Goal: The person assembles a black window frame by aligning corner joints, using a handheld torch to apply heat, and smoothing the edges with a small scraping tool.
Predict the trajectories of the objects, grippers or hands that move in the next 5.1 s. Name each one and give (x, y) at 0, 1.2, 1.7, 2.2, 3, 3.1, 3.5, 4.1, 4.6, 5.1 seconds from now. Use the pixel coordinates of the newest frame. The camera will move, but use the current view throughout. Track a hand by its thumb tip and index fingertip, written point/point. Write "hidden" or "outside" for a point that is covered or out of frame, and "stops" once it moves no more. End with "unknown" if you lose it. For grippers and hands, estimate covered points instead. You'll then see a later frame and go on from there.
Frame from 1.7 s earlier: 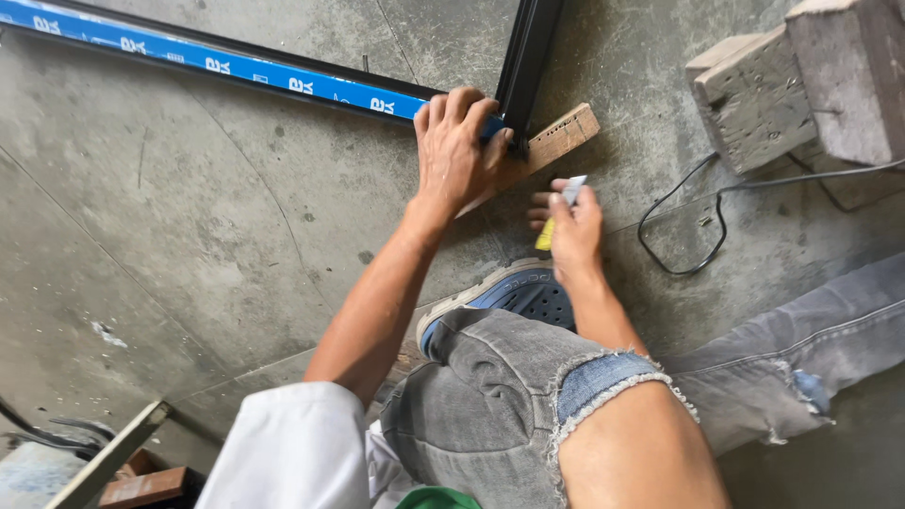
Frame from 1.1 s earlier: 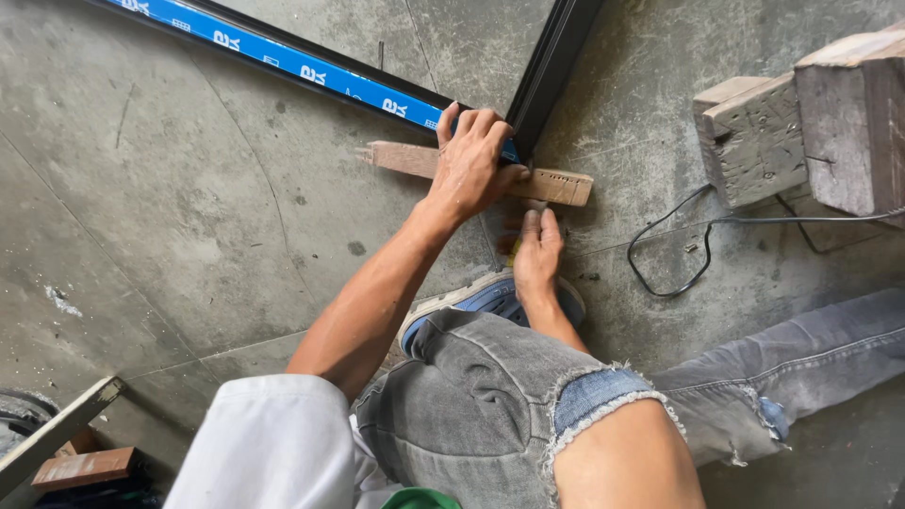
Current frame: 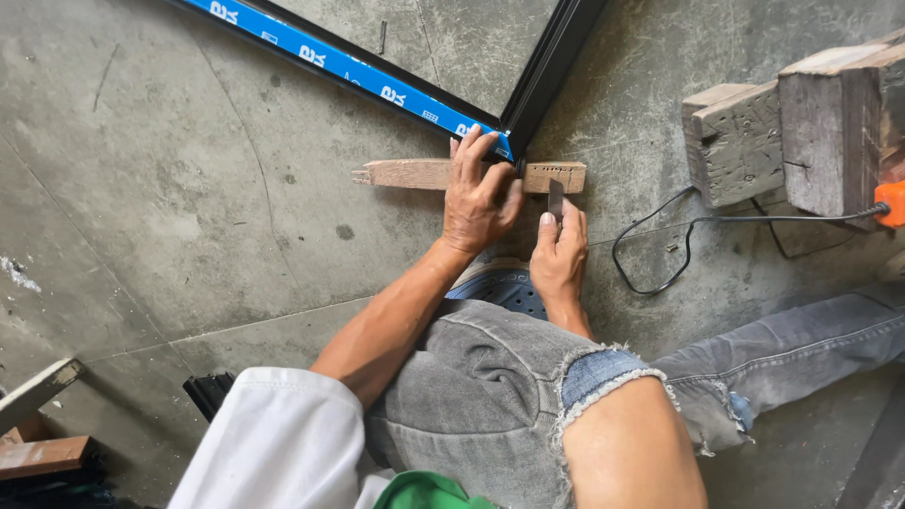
black window frame with blue tape: (368, 81) (371, 82) (371, 84) (371, 85) (371, 85) (370, 85) (385, 95) (384, 94) (384, 85) (348, 68)
small blade with yellow handle: (554, 206) (527, 192) (527, 192) (523, 190) (523, 187) (523, 187) (521, 186) (521, 187) hidden hidden
right hand: (555, 223)/(557, 204) (527, 208)/(532, 216) (527, 210)/(533, 216) (522, 210)/(529, 214) (525, 209)/(531, 212) (524, 209)/(530, 211) (526, 213)/(529, 212) (527, 215)/(529, 217) (527, 243)/(534, 244) (570, 227)/(590, 214)

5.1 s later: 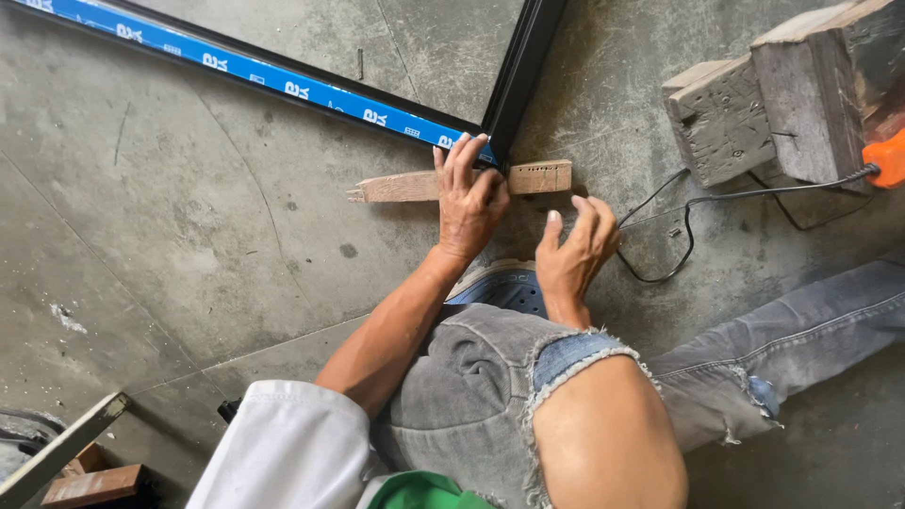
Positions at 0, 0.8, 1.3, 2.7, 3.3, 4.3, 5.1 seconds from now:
black window frame with blue tape: (325, 98) (311, 91) (312, 109) (313, 110) (310, 111) (320, 114) (320, 112)
flat wooden stick: (464, 182) (476, 178) (407, 186) stops
small blade with yellow handle: hidden (593, 221) (593, 221) (593, 221) (593, 221) (584, 211) (526, 200)
left hand: (506, 188)/(503, 190) (432, 165)/(443, 147) (509, 208)/(499, 165) (495, 203)/(496, 167) (505, 206)/(496, 165) (500, 202)/(497, 165) (497, 201)/(496, 167)
right hand: (559, 224)/(577, 209) (535, 182)/(569, 166) (521, 182)/(524, 184) (522, 180)/(518, 185) (535, 192)/(536, 186) (573, 217)/(584, 216) (526, 208)/(528, 204)

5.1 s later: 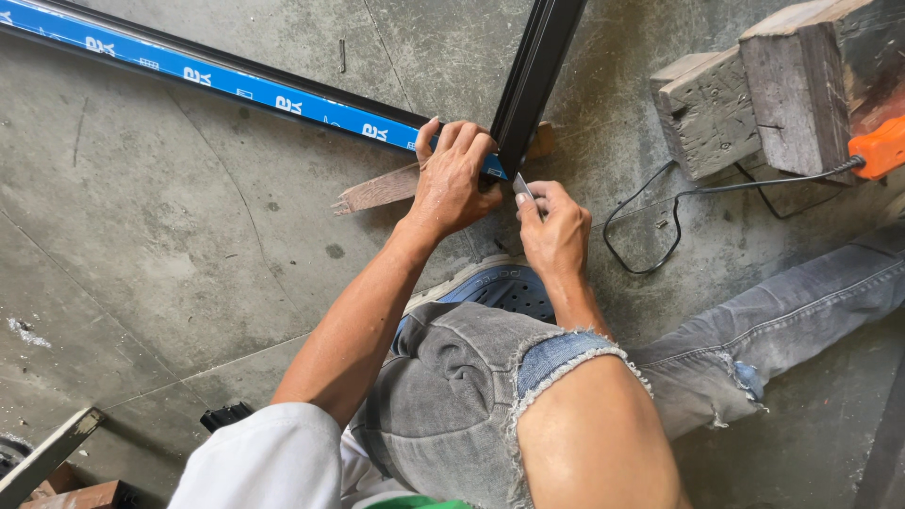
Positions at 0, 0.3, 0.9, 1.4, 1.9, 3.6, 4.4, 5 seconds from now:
black window frame with blue tape: (308, 107) (308, 107) (308, 107) (302, 102) (301, 104) (201, 112) hidden (530, 189)
small blade with yellow handle: (526, 197) (525, 197) (524, 187) (563, 195) (536, 177) (639, 322) (626, 334) hidden
left hand: (494, 197)/(493, 163) (493, 197)/(493, 163) (493, 199)/(494, 165) (492, 198)/(491, 162) (490, 197)/(489, 160) (473, 177)/(496, 168) unknown
right hand: (524, 204)/(526, 200) (524, 205)/(521, 205) (525, 195)/(517, 198) (529, 199)/(532, 197) (513, 178)/(508, 184) (600, 313)/(606, 299) (623, 315)/(624, 310) outside

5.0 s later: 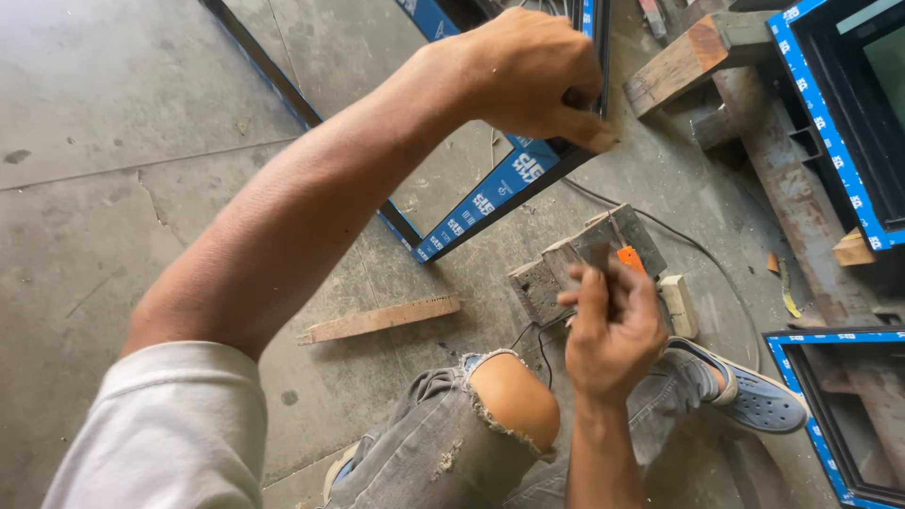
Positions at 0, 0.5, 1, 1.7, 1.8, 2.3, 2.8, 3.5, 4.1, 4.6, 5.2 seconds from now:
black window frame with blue tape: (474, 205) (479, 196) (500, 186) (504, 185) (503, 187) (505, 185) (497, 189) (464, 210) (465, 220) (324, 249) (304, 255)
small blade with yellow handle: (601, 269) (575, 180) (577, 175) (578, 171) (577, 173) (631, 219) (608, 196) (808, 283) hidden hidden hidden
left hand: (607, 154)/(553, 126) (616, 129)/(611, 122) (615, 110)/(592, 114) (618, 115)/(596, 115) (615, 121)/(596, 119) (611, 117)/(603, 117) (603, 120)/(596, 123) (590, 195)/(558, 140) (458, 226)/(438, 211) (462, 303)/(461, 287) (442, 328)/(441, 298)
right hand: (597, 278)/(598, 274) (575, 200)/(571, 189) (576, 194)/(569, 189) (578, 190)/(561, 192) (579, 192)/(557, 199) (586, 193)/(599, 194) (577, 174)/(573, 187) (774, 233)/(745, 246) (488, 452)/(490, 445) (502, 459)/(502, 459) (447, 368)/(461, 355)

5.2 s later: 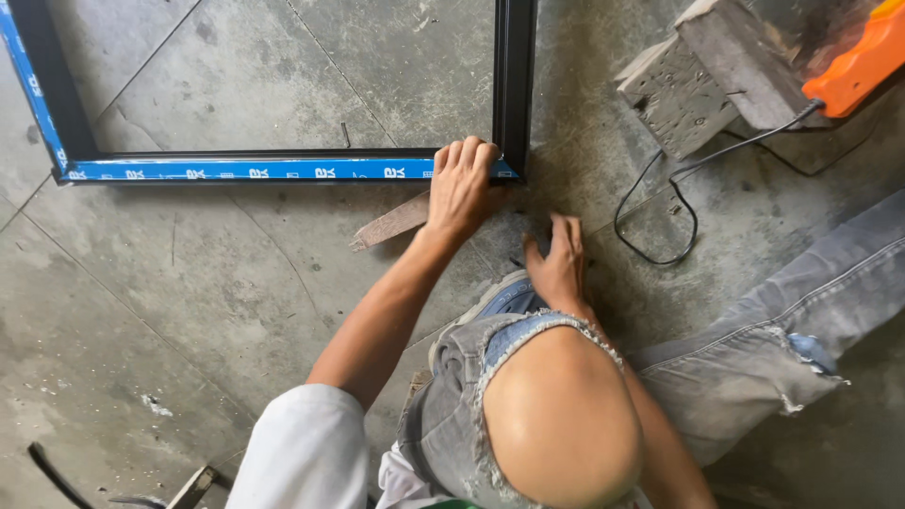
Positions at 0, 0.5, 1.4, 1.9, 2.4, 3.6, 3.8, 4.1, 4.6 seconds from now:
black window frame with blue tape: (294, 170) (293, 166) (296, 164) (295, 163) (293, 160) (324, 167) stops
small blade with yellow handle: hidden (556, 224) (556, 224) (556, 224) (543, 220) (520, 206) (519, 205) (521, 197) (517, 193)
left hand: (510, 201)/(495, 165) (466, 168)/(438, 159) (466, 164)/(441, 154) (466, 166)/(455, 151) (518, 197)/(486, 144) (501, 195)/(487, 148) (498, 195)/(486, 148) (485, 197)/(486, 149) (482, 198)/(484, 149)
right hand: (529, 245)/(547, 223) (507, 189)/(506, 192) (508, 186)/(506, 189) (509, 187)/(508, 191) (533, 236)/(549, 218) (507, 209)/(499, 209) (506, 208)/(498, 207) (507, 204)/(497, 204) (505, 200)/(494, 203)

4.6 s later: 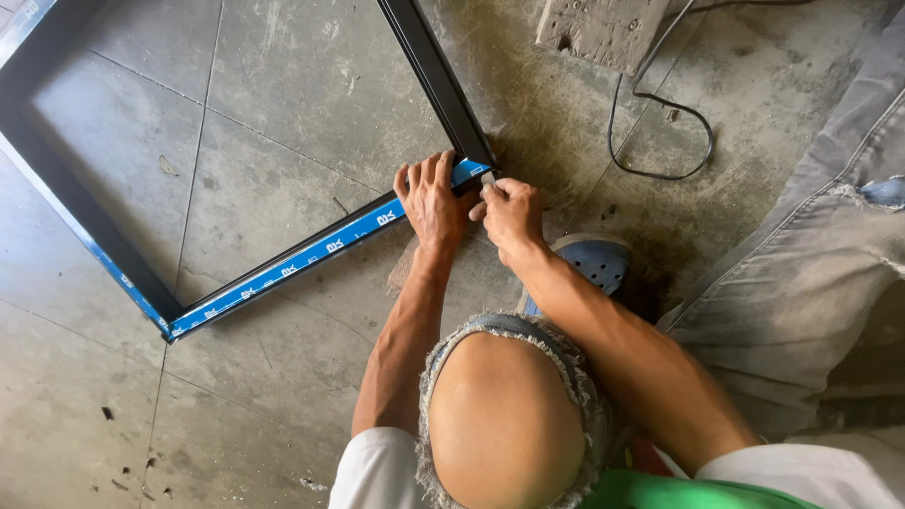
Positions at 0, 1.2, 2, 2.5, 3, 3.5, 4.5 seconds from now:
small blade with yellow handle: (489, 185) (487, 187) (490, 181) (548, 196) stops
left hand: (475, 201)/(452, 160) (472, 202)/(450, 159) (474, 205)/(452, 159) (452, 176)/(430, 172) (452, 173)/(433, 173) (453, 172)/(432, 172) (499, 180)/(451, 153)
right hand: (488, 195)/(480, 203) (486, 196)/(476, 203) (493, 192)/(489, 200) (479, 190)/(484, 189) (469, 187)/(467, 191) (463, 192)/(461, 202) (547, 206)/(578, 181)

